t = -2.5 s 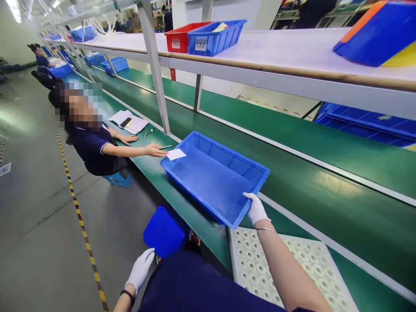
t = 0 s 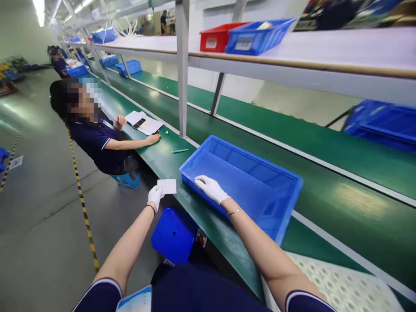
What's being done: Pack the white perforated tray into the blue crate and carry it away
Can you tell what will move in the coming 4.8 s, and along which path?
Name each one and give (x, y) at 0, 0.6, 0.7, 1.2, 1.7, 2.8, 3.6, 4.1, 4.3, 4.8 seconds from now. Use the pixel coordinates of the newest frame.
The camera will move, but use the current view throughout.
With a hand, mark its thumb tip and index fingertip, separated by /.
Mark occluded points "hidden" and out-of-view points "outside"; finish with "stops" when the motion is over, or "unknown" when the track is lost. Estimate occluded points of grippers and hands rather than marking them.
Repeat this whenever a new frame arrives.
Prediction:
large blue plastic crate: (242, 188) (222, 171) stops
small white paper slip: (167, 186) (169, 164) (170, 164) (170, 163) (166, 162) stops
small yellow block: (167, 133) (167, 133) (167, 133) (171, 140) (171, 161) (170, 158) (170, 158) (170, 159) (170, 155) (170, 154)
left hand: (163, 189)/(165, 188) (166, 161)/(164, 157) (167, 161)/(165, 158) (167, 161)/(169, 161) (168, 168)/(169, 163) stops
right hand: (196, 181)/(194, 181) (175, 144)/(177, 140) (173, 139)/(172, 133) (170, 141)/(171, 141) (171, 162)/(172, 162) (171, 160)/(172, 160) (170, 159)/(171, 159) (171, 161)/(171, 161) (171, 157)/(171, 157) (171, 157)/(172, 156)

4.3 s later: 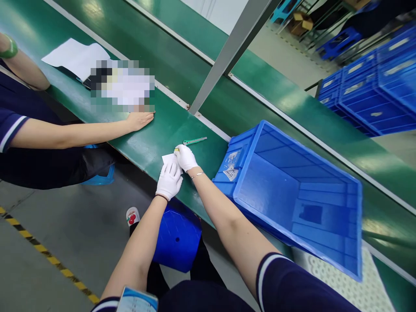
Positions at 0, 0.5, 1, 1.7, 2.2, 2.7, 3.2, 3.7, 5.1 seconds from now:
small yellow block: (176, 151) (177, 150) (178, 151) (179, 161) (188, 164) (180, 166) (177, 170) (177, 166) (180, 164)
right hand: (177, 153)/(176, 151) (178, 152)/(177, 151) (177, 153)/(176, 151) (177, 159)/(176, 157) (187, 166)/(186, 166) (178, 167)/(178, 166) (179, 167)/(177, 164) (184, 159)/(181, 152) (179, 165)/(179, 164)

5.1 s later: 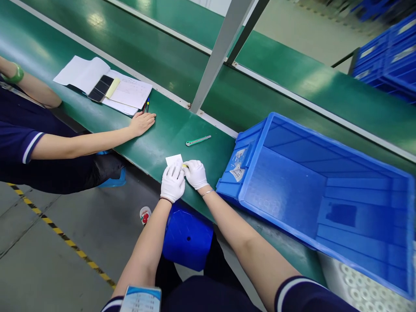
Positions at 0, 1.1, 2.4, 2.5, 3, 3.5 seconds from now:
small yellow block: (185, 166) (182, 158) (182, 153) (183, 162) (173, 132) (176, 128)
right hand: (184, 167)/(183, 165) (181, 159)/(181, 157) (180, 157)/(180, 154) (182, 163)/(181, 160) (172, 135)/(173, 130) (184, 165)/(185, 154)

